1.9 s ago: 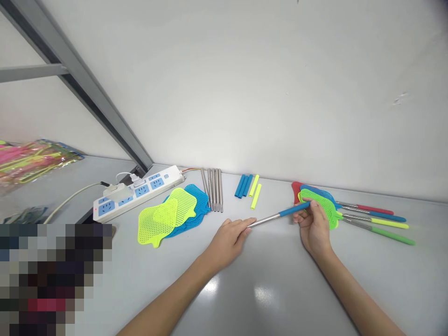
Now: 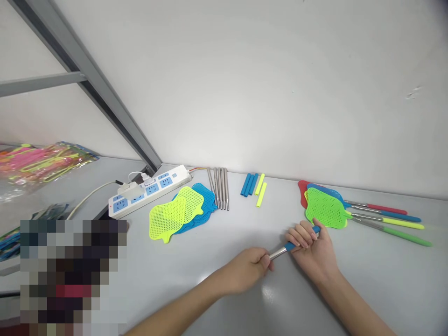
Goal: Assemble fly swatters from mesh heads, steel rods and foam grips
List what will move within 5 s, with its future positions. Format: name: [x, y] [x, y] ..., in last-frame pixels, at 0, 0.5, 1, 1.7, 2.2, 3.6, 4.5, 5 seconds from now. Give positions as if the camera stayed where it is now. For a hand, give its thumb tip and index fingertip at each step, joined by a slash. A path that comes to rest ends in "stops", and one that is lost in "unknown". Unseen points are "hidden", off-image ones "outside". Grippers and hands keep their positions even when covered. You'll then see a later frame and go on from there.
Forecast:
steel telescopic rod: [277, 253] [278, 257] [277, 263] [276, 259] [280, 255] [286, 260] [285, 255] [286, 254]
blue foam grip: [303, 238] [303, 245] [301, 251] [295, 245] [298, 240] [310, 242] stops
left hand: [271, 255]/[272, 274] [273, 257]/[271, 277] [271, 262]/[268, 278] [276, 254]/[271, 278] [278, 258]/[276, 275] [277, 261]/[270, 284] [276, 255]/[268, 276] [276, 253]/[270, 277]
right hand: [312, 220]/[317, 240] [315, 227]/[314, 248] [315, 232]/[311, 255] [307, 226]/[305, 246] [308, 218]/[313, 232] [320, 219]/[327, 239] [323, 218]/[330, 238] [323, 217]/[330, 237]

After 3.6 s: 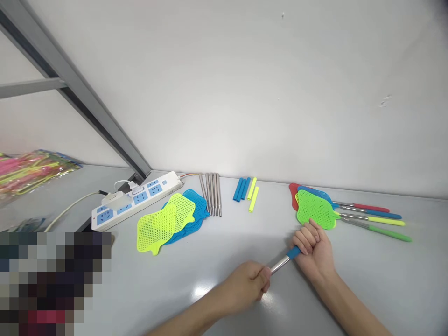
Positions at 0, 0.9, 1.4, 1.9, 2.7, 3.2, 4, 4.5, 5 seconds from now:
steel telescopic rod: [279, 265] [278, 260] [279, 259] [280, 259] [275, 253] [270, 243] [260, 232] stops
blue foam grip: [302, 245] [301, 244] [301, 244] [303, 244] [302, 241] [300, 236] [292, 233] stops
left hand: [270, 267]/[264, 292] [269, 262]/[262, 284] [269, 259]/[264, 284] [271, 266]/[265, 284] [267, 260]/[255, 275] [260, 247]/[258, 260] [250, 235]/[250, 237] [212, 210]/[216, 210] [203, 216]/[209, 214]
right hand: [310, 221]/[317, 241] [313, 221]/[320, 240] [313, 219]/[320, 239] [315, 219]/[322, 239] [311, 219]/[320, 238] [312, 218]/[312, 230] [292, 223]/[281, 228] stops

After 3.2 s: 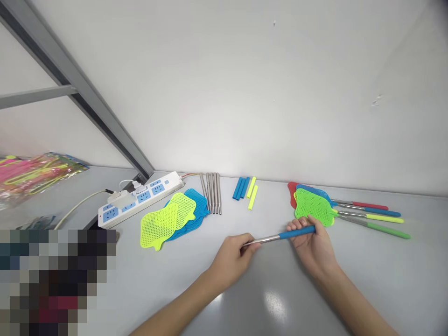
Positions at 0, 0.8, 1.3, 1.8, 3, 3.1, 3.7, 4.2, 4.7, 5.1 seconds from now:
steel telescopic rod: [268, 239] [258, 229] [256, 227] [255, 228] [256, 228] [256, 229] [256, 228] [256, 229] [256, 227] [265, 252]
blue foam grip: [298, 232] [289, 229] [289, 229] [289, 228] [289, 228] [289, 228] [289, 228] [289, 228] [289, 228] [292, 233]
blue mesh swatter head: [192, 206] [192, 206] [191, 199] [192, 200] [195, 203] [195, 203] [199, 203] [195, 201] [199, 195] [245, 221]
left hand: [258, 243]/[256, 256] [248, 232]/[248, 234] [211, 208]/[215, 208] [204, 213]/[209, 212] [206, 214]/[212, 209] [206, 215]/[213, 210] [211, 214]/[216, 205] [208, 211]/[214, 210] [206, 206]/[210, 199] [244, 246]/[261, 241]
right hand: [309, 215]/[309, 226] [289, 220]/[279, 225] [288, 219]/[279, 223] [287, 218]/[278, 222] [287, 218]/[279, 223] [287, 218]/[279, 223] [287, 218]/[278, 222] [287, 219]/[279, 222] [287, 218]/[279, 222] [286, 223]/[274, 220]

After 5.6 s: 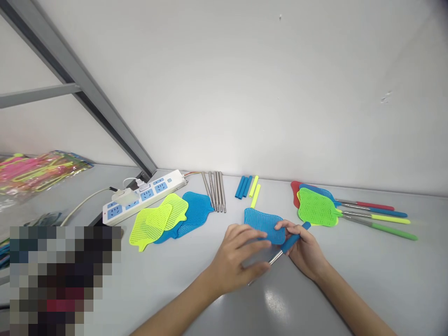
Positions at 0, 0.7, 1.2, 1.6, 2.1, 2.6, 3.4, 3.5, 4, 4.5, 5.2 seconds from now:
steel telescopic rod: [274, 259] [263, 273] [274, 268] [278, 244] [279, 215] [280, 213] [284, 216] [283, 216] [284, 219] stops
blue foam grip: [295, 237] [300, 235] [300, 236] [303, 230] [309, 224] [309, 223] [316, 225] stops
blue mesh swatter head: [265, 227] [268, 241] [263, 234] [246, 214] [233, 207] [233, 207] [237, 208] [237, 209] [238, 209] [239, 210] [242, 213]
left hand: [266, 268]/[273, 249] [260, 238]/[262, 246] [259, 240]/[259, 245] [248, 227]/[249, 230] [237, 217]/[240, 225] [237, 216]/[243, 222] [243, 221]/[250, 222] [244, 221]/[251, 223] [246, 223]/[251, 227] [247, 226]/[253, 232] [230, 212]/[238, 212]
right hand: [287, 228]/[278, 229] [289, 232]/[288, 239] [293, 227]/[289, 228] [300, 218]/[293, 220] [312, 218]/[306, 213] [312, 217]/[306, 213] [310, 215]/[306, 213] [310, 215]/[306, 214] [310, 214]/[306, 214] [310, 214]/[306, 213] [314, 212]/[307, 212]

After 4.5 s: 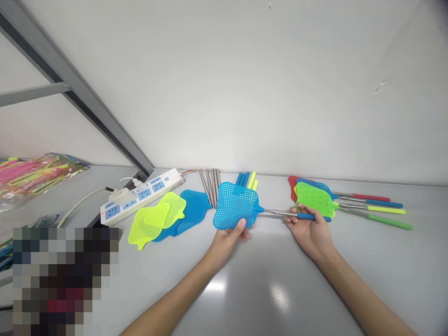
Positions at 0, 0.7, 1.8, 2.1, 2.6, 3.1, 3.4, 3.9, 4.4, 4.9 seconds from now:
steel telescopic rod: [281, 213] [283, 215] [291, 230] [292, 233] [292, 234] [295, 238] [294, 239] [294, 239] [295, 242] [297, 243]
blue foam grip: [314, 217] [315, 217] [337, 222] [337, 221] [337, 222] [341, 227] [338, 228] [336, 229] [341, 232] [343, 234]
blue mesh swatter head: [237, 206] [239, 210] [249, 242] [252, 248] [251, 247] [252, 251] stops
left hand: [244, 221]/[250, 227] [227, 208]/[235, 208] [250, 232]/[253, 228] [253, 236]/[254, 233] [253, 235]/[254, 231] [252, 240]/[251, 236] [252, 239]/[251, 236] [252, 239]/[250, 237] [255, 242]/[255, 239] [258, 245]/[260, 245]
right hand: [307, 208]/[303, 207] [311, 206]/[304, 206] [319, 210]/[323, 227] [319, 211]/[323, 228] [316, 211]/[322, 228] [319, 216]/[323, 234] [317, 218]/[322, 235] [316, 219]/[322, 235] [319, 220]/[325, 239] [320, 221]/[327, 240]

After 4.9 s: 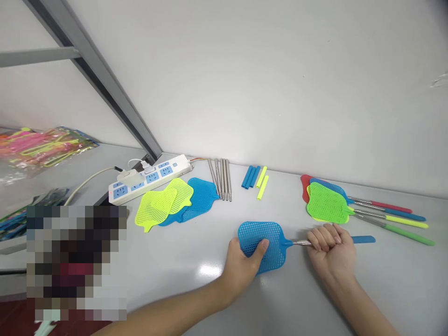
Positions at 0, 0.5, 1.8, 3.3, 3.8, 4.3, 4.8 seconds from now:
steel telescopic rod: [305, 243] [306, 243] [310, 239] [304, 235] [289, 240] [290, 245] [291, 249]
blue foam grip: [358, 240] [366, 244] [362, 237] [358, 240] [339, 245] [337, 243] [327, 233]
blue mesh swatter head: [262, 245] [261, 245] [262, 241] [255, 234] [242, 234] [240, 243] [241, 284]
left hand: [266, 240]/[267, 240] [267, 243]/[266, 238] [264, 235]/[262, 225] [260, 225]/[258, 204] [270, 241]/[270, 242] [270, 248]/[271, 252] [274, 259]/[275, 267]
right hand: [333, 224]/[338, 243] [339, 225]/[342, 247] [337, 220]/[344, 237] [317, 218]/[299, 222] [293, 226]/[281, 238] [283, 230]/[277, 245] [275, 236]/[278, 253]

